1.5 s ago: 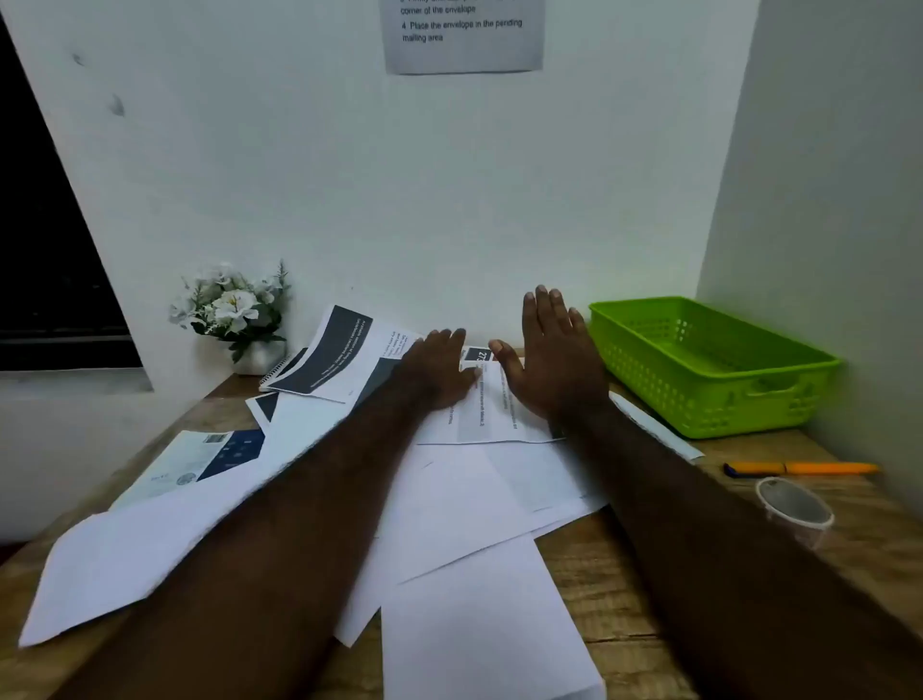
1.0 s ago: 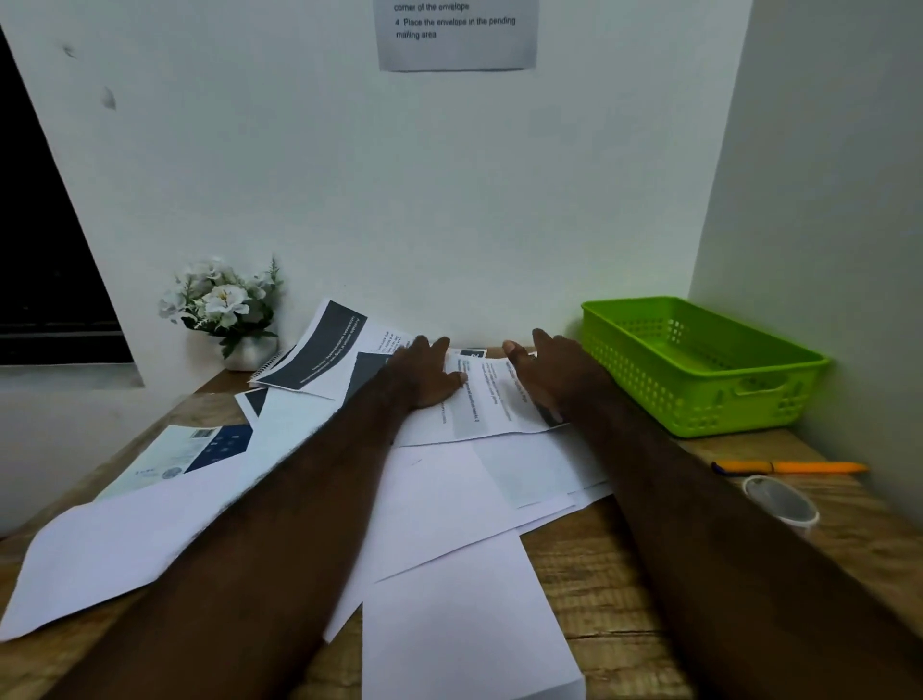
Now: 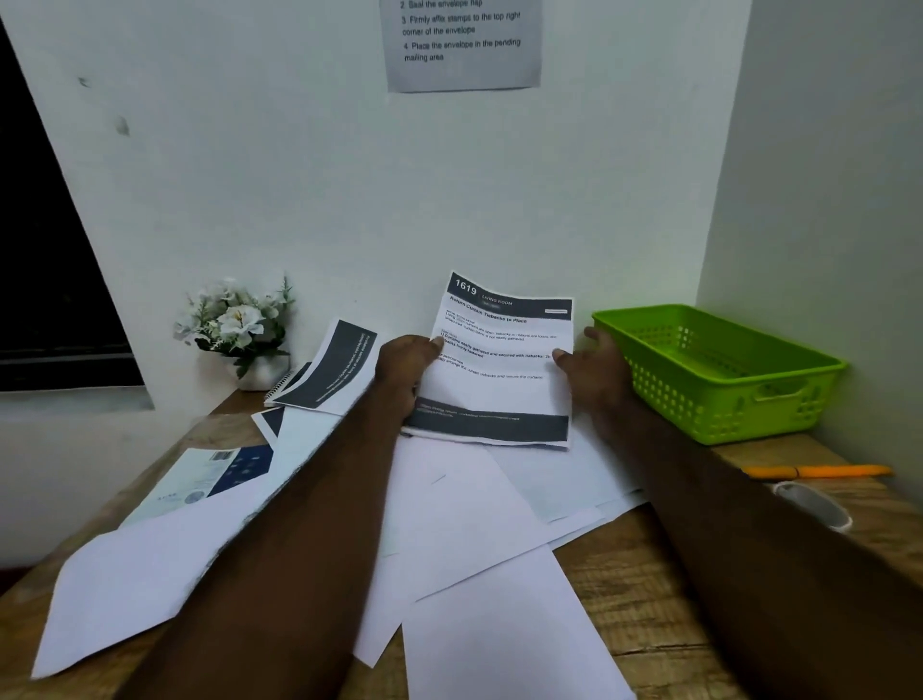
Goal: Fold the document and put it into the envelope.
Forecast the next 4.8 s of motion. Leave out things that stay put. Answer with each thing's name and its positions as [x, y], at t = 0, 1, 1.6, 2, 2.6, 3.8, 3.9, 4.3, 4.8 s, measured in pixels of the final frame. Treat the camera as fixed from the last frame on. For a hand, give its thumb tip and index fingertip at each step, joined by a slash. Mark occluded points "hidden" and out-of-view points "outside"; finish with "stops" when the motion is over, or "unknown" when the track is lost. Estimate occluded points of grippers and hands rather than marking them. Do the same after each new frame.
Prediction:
printed document headed 1619: [495, 364] [491, 371] [492, 386] [487, 417] [489, 388] [489, 373] [488, 373] [490, 398] [494, 376]
left hand: [445, 346]/[441, 353] [430, 351]/[433, 349] [424, 353]/[428, 332] [410, 362]/[432, 358] [441, 365]/[435, 335] [434, 349]/[429, 345] [432, 352]/[432, 342] [407, 346]/[430, 358] [438, 373]/[433, 342]
right hand: [551, 351]/[582, 334] [543, 349]/[550, 331] [558, 358]/[556, 331] [570, 357]/[545, 354] [544, 372]/[547, 349] [560, 365]/[557, 347] [560, 364]/[555, 349] [563, 356]/[557, 350] [555, 376]/[571, 329]

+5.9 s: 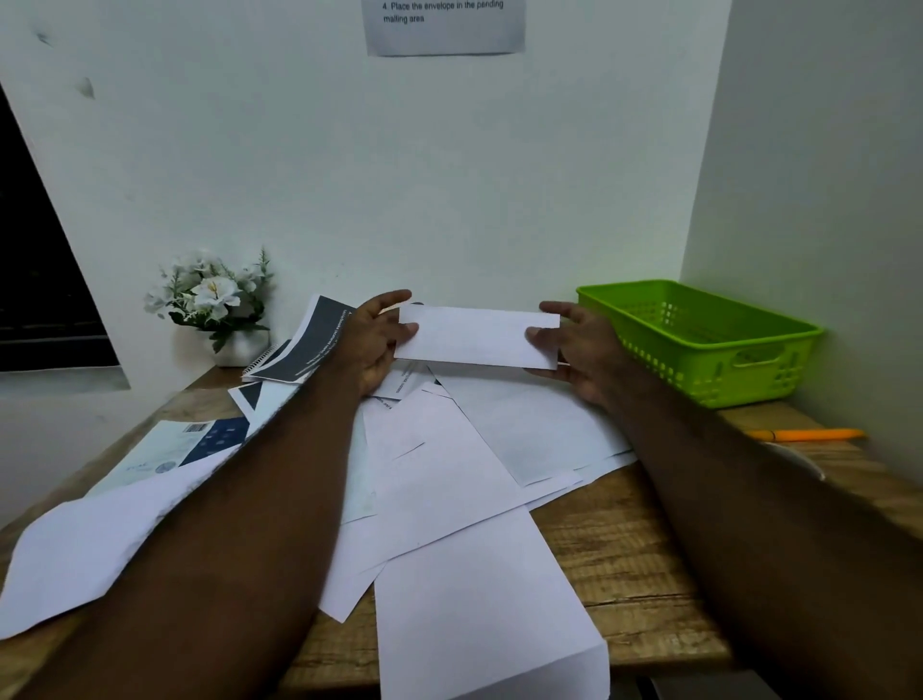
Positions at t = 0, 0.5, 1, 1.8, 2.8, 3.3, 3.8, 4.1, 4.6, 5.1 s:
printed document headed 1619: [477, 336] [486, 325] [478, 335] [478, 337] [529, 302] [512, 307] [507, 317] [508, 316] [522, 309] [527, 302]
pale green envelope: [277, 403] [277, 403] [303, 461] [343, 465] [415, 378] [418, 394] [436, 390] [452, 368] [474, 324] [444, 281]
left hand: [414, 335]/[413, 301] [406, 315]/[400, 313] [325, 433]/[374, 415] [364, 416]/[365, 400] [405, 353]/[379, 353] [411, 390]/[410, 365] [396, 464]/[445, 410] [402, 413]/[434, 387] [436, 335]/[444, 308] [419, 214]/[403, 240]
right hand: [525, 334]/[538, 310] [532, 332]/[541, 313] [524, 337]/[531, 316] [525, 335]/[532, 316] [565, 323]/[573, 296] [549, 327]/[545, 309] [545, 331]/[540, 315] [547, 331]/[541, 310] [543, 328]/[540, 312] [550, 318]/[553, 302]

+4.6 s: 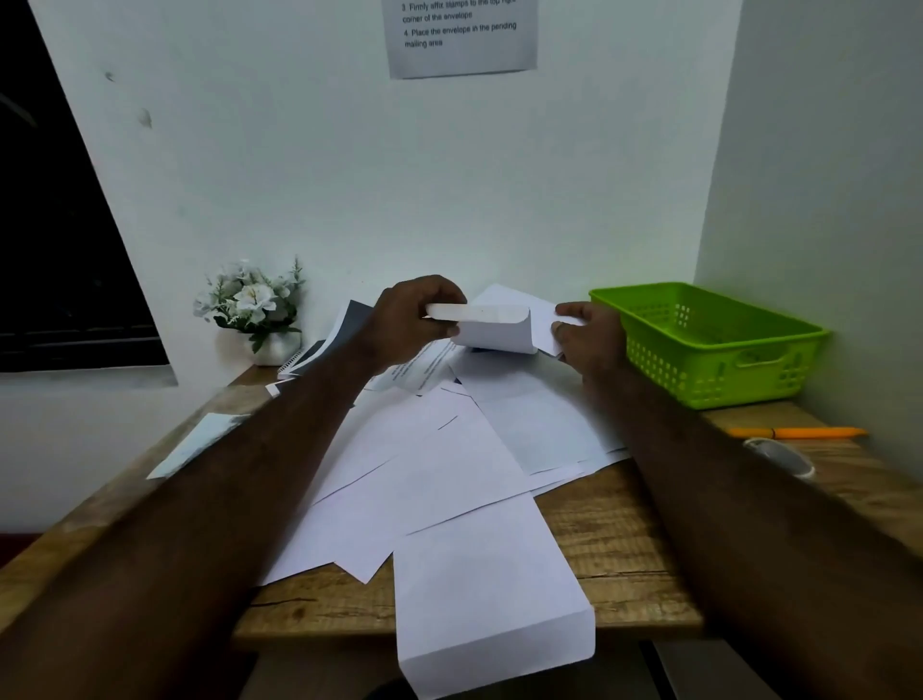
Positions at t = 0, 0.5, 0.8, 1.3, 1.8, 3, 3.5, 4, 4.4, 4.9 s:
printed document headed 1619: [534, 312] [538, 305] [531, 300] [539, 293] [536, 319] [532, 333] [524, 335] [526, 339] hidden hidden
pale green envelope: [487, 326] [459, 286] [395, 279] [445, 388] [432, 396] [411, 386] [412, 377] [420, 376] [425, 381] [425, 382]
left hand: [452, 336]/[459, 312] [435, 226]/[421, 250] [444, 195]/[440, 197] [501, 353]/[480, 332] [486, 408]/[474, 348] [466, 391]/[465, 312] [495, 393]/[494, 317] [510, 382]/[498, 316] [522, 391]/[511, 321] [517, 392]/[517, 314]
right hand: [554, 329]/[551, 314] [561, 320]/[563, 304] [576, 317]/[585, 292] [592, 314]/[598, 289] [595, 316]/[599, 274] [588, 308]/[590, 288] [550, 331]/[560, 308] [526, 336]/[516, 325] [524, 352]/[519, 322] [515, 352]/[506, 316]

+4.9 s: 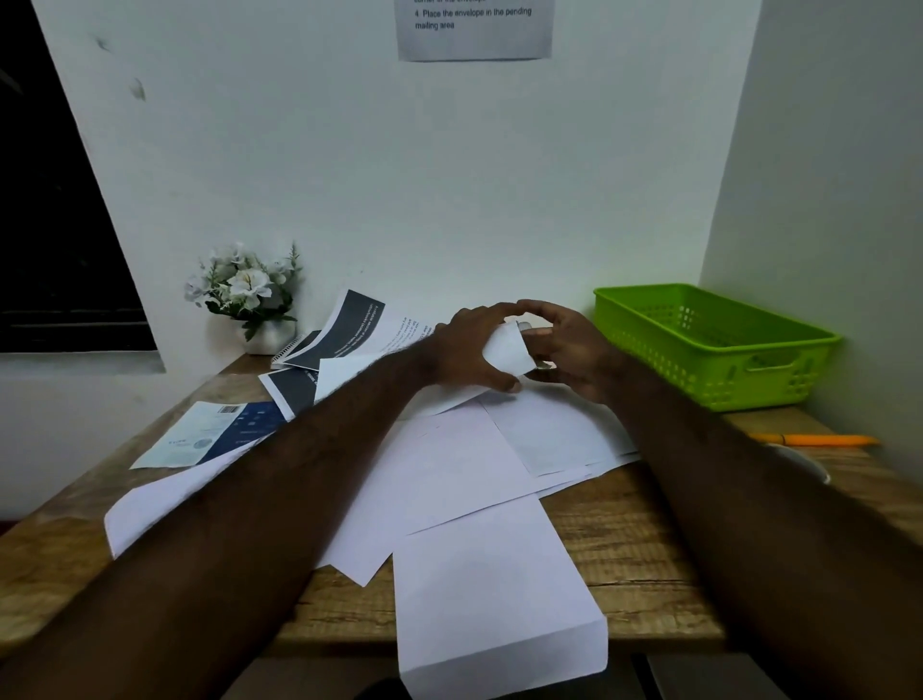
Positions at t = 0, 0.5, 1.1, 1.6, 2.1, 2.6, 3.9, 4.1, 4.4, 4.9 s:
pale green envelope: [425, 377] [431, 375] [437, 402] [491, 419] [474, 416] [472, 400] [538, 269] [497, 322] [463, 380] [472, 412]
left hand: [521, 389]/[523, 310] [536, 391]/[540, 300] [520, 335]/[456, 285] [467, 317]/[472, 311] [484, 323]/[472, 325] [479, 302]/[472, 291] [436, 298]/[425, 310] [406, 349]/[409, 343] [369, 404]/[380, 397] [482, 381]/[470, 377]
right hand: [520, 348]/[511, 311] [536, 332]/[530, 312] [506, 329]/[499, 323] [525, 340]/[521, 315] [535, 341]/[519, 330] [531, 328]/[523, 318] [560, 284]/[566, 302] [550, 302]/[546, 296] [538, 361]/[541, 360] [550, 378]/[554, 374]

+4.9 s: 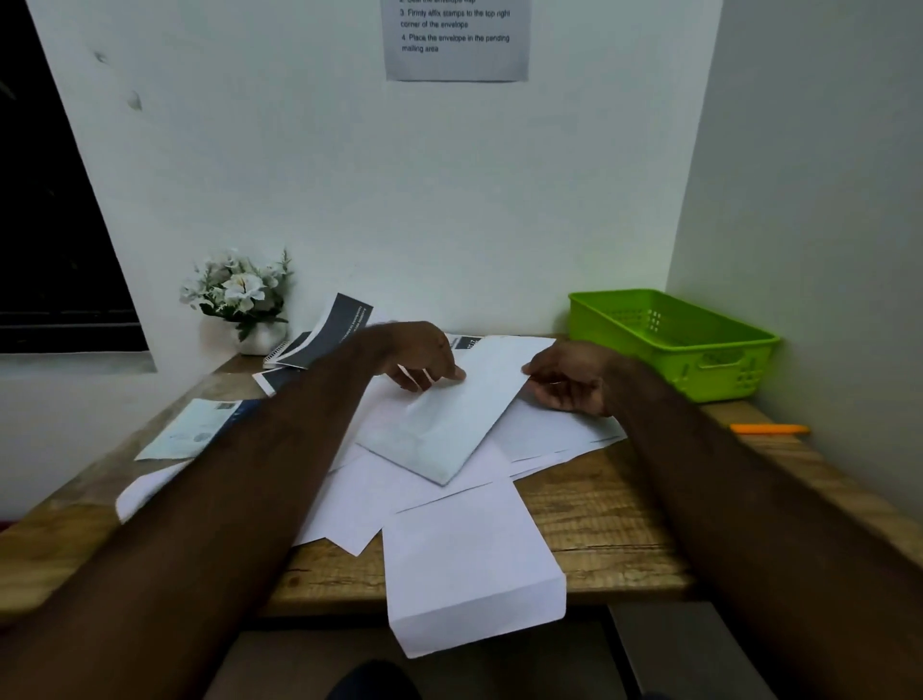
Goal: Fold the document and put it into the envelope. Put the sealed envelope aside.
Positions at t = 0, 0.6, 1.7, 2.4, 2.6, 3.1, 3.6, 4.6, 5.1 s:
pale green envelope: [454, 406] [532, 386] [560, 386] [556, 392] [559, 393] [563, 399] [554, 397] stops
creased document with blank back: [548, 432] [548, 432] [475, 370] [418, 333] [415, 332] [410, 322] [422, 304] [487, 372] [488, 391]
left hand: [464, 379]/[453, 375] [481, 372]/[474, 371] [468, 342]/[431, 300] [367, 278]/[362, 272] [361, 278]/[356, 269] [353, 267]/[349, 255] [351, 276]/[361, 255] [406, 354]/[423, 332] [420, 344]/[427, 338]
right hand: [526, 376]/[529, 371] [523, 369]/[535, 355] [553, 371]/[557, 356] [544, 364]/[563, 333] [543, 366]/[555, 351] [551, 359]/[553, 356] [549, 300]/[540, 308] [540, 350]/[526, 349] [541, 370]/[519, 364]

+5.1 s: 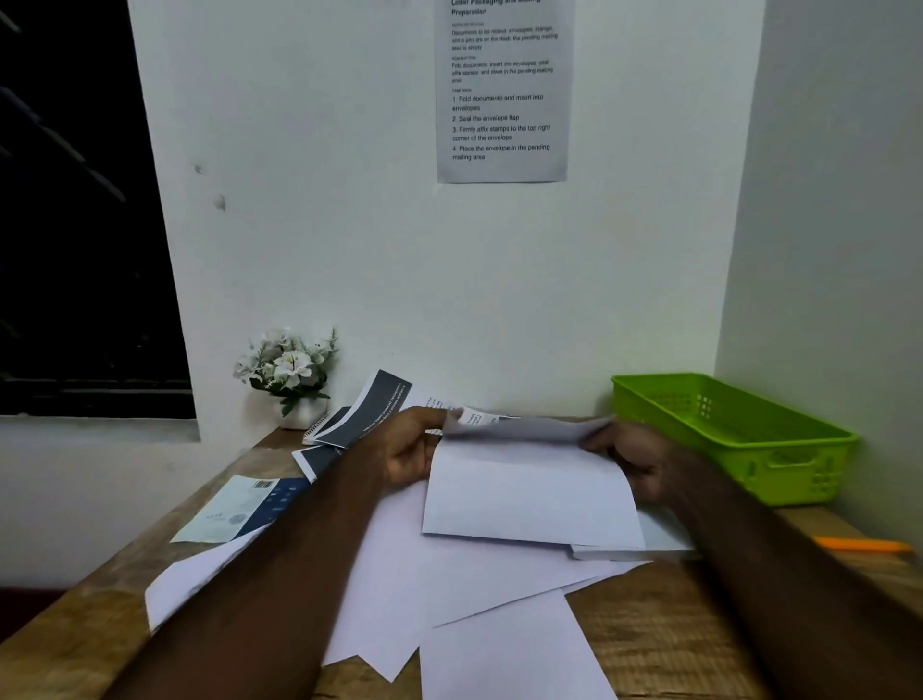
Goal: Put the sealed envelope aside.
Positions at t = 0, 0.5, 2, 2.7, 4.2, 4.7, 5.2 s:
creased document with blank back: [531, 481] [513, 465] [507, 446] [507, 423] [510, 406] [540, 388] [548, 392]
left hand: [461, 428]/[468, 420] [458, 423]/[457, 418] [435, 427]/[453, 421] [453, 417]/[443, 389] [465, 398]/[459, 379] [439, 376]/[432, 392] [498, 478]/[492, 466]
right hand: [587, 460]/[563, 451] [567, 434]/[560, 433] [594, 447]/[570, 427] [566, 431]/[579, 392] [569, 413]/[562, 399] [580, 405]/[577, 389] [585, 408]/[584, 398]

